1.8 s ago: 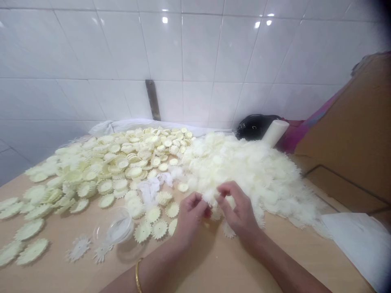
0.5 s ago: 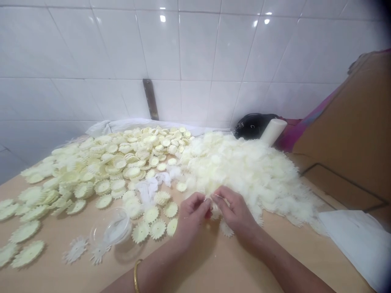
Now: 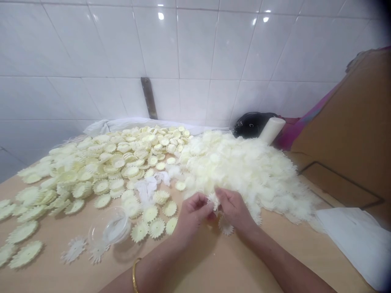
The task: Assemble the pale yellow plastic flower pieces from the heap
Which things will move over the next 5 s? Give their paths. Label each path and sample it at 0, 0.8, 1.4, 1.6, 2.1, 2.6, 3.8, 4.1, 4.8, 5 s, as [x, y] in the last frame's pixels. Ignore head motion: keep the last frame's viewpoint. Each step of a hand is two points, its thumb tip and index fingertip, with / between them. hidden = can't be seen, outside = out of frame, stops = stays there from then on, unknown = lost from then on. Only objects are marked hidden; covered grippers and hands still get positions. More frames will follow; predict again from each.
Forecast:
left hand: [214, 205]/[212, 209] [209, 201]/[206, 206] [207, 197]/[204, 204] [208, 199]/[207, 204] [214, 203]/[212, 209] [208, 200]/[203, 206] [213, 201]/[213, 211] [214, 202]/[213, 210] [207, 200]/[204, 206] [207, 200]/[206, 206]
right hand: [215, 189]/[224, 206] [225, 187]/[225, 197] [228, 185]/[225, 189] [213, 196]/[212, 198] [216, 188]/[225, 205] [214, 194]/[212, 192] [212, 197]/[211, 201] [214, 192]/[224, 205] [210, 200]/[208, 194] [217, 190]/[219, 199]

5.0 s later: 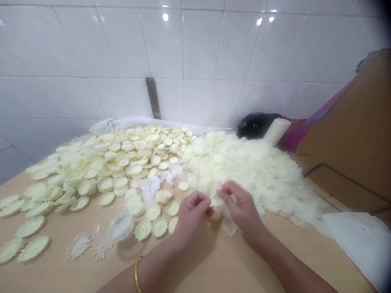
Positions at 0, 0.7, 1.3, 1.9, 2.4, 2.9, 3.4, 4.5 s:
small stack of thin whitish petal cutouts: [214, 200] [212, 201] [216, 201] [206, 198] [212, 198] [210, 197] [210, 191] hidden
left hand: [210, 200]/[210, 206] [210, 198]/[210, 205] [215, 200]/[215, 208] [201, 191]/[201, 201] [202, 190]/[203, 196] [202, 190]/[204, 195] [204, 195]/[209, 199] [166, 207]/[172, 211]
right hand: [221, 190]/[223, 199] [221, 194]/[219, 188] [216, 192]/[229, 205] [210, 205]/[227, 212] [217, 193]/[226, 206] [214, 195]/[213, 200] [221, 193]/[216, 194] [202, 225]/[194, 223]

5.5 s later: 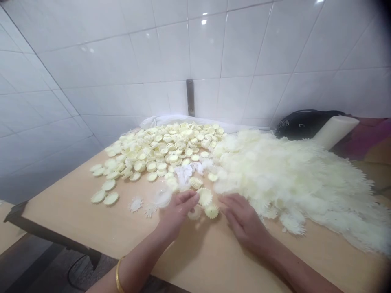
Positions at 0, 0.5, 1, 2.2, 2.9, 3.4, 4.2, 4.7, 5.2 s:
clear plastic cup: [162, 198] [162, 198] [162, 198] [162, 198] [162, 198] [162, 198] [160, 198] [203, 222] [191, 214]
pale yellow toothed flower piece: hidden hidden [218, 201] [221, 205] [220, 207] [225, 202] [229, 208] [229, 211] [228, 216]
left hand: [199, 196]/[200, 205] [209, 207]/[207, 225] [173, 203]/[168, 199] [181, 215]/[189, 203] [155, 233]/[161, 228] [193, 244]/[203, 234] [171, 201]/[156, 181] [214, 234]/[195, 194] [198, 220]/[178, 189]
right hand: [228, 209]/[219, 203] [226, 220]/[218, 216] [229, 212]/[223, 211] [229, 211]/[230, 217] [228, 213]/[226, 215] [231, 206]/[232, 209] [235, 201]/[233, 206] [207, 246]/[197, 198] [229, 198]/[212, 194]

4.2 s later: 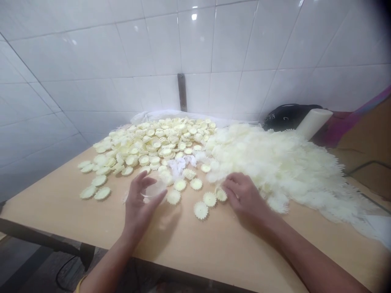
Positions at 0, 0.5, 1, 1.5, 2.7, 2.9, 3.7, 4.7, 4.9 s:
clear plastic cup: [154, 190] [196, 207] [185, 202] [187, 205] [182, 204] [183, 205] [192, 209] [189, 205] [179, 206]
pale yellow toothed flower piece: [201, 210] [201, 210] [201, 210] [201, 210] [201, 210] [207, 220] stops
left hand: [165, 190]/[149, 172] [207, 215]/[188, 180] [191, 206]/[171, 177] [194, 208]/[175, 180] [188, 209]/[169, 183] [188, 209]/[169, 183] [199, 212]/[179, 183] [194, 209]/[175, 183] [183, 207]/[164, 183]
right hand: [226, 187]/[224, 193] [200, 223]/[190, 182] [220, 182]/[204, 181] [224, 180]/[206, 176] [206, 200]/[206, 221] [205, 205]/[211, 227] [224, 172]/[213, 190] [193, 181]/[185, 199] [195, 164]/[193, 183]

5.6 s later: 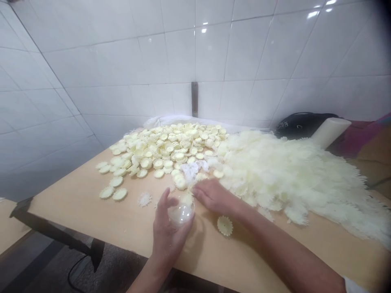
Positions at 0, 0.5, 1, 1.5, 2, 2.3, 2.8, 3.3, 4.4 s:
clear plastic cup: [181, 212] [185, 216] [183, 218] [180, 217] [174, 216] [156, 210] [158, 211] [158, 212] [183, 209]
pale yellow toothed flower piece: [226, 205] [226, 205] [226, 205] [210, 226] stops
left hand: [189, 213]/[167, 190] [192, 220]/[172, 194] [192, 220]/[170, 192] [189, 219]/[167, 192] [182, 216]/[159, 192] [168, 210]/[140, 189] [169, 210]/[143, 190] [169, 210]/[145, 191] [192, 209]/[175, 185]
right hand: [193, 190]/[202, 202] [207, 197]/[204, 215] [213, 194]/[203, 215] [206, 209]/[216, 228] [190, 188]/[180, 209] [179, 198]/[189, 216] [199, 181]/[200, 192] [206, 178]/[206, 182] [187, 197]/[181, 214]

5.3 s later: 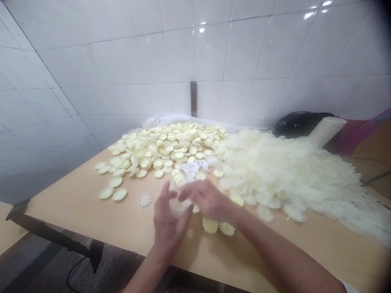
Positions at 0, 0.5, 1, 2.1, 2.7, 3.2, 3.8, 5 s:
clear plastic cup: [180, 206] [177, 203] [180, 205] [178, 204] [169, 206] [169, 208] [170, 210] [160, 206]
left hand: [188, 206]/[168, 183] [185, 204]/[164, 182] [188, 204]/[167, 182] [186, 203]/[165, 182] [178, 203]/[155, 185] unknown
right hand: [183, 189]/[181, 211] [201, 168]/[202, 185] [198, 171]/[194, 186] [196, 162]/[200, 179] [185, 172]/[187, 183] [186, 191]/[183, 187] [165, 206]/[174, 222] [189, 164]/[179, 179]

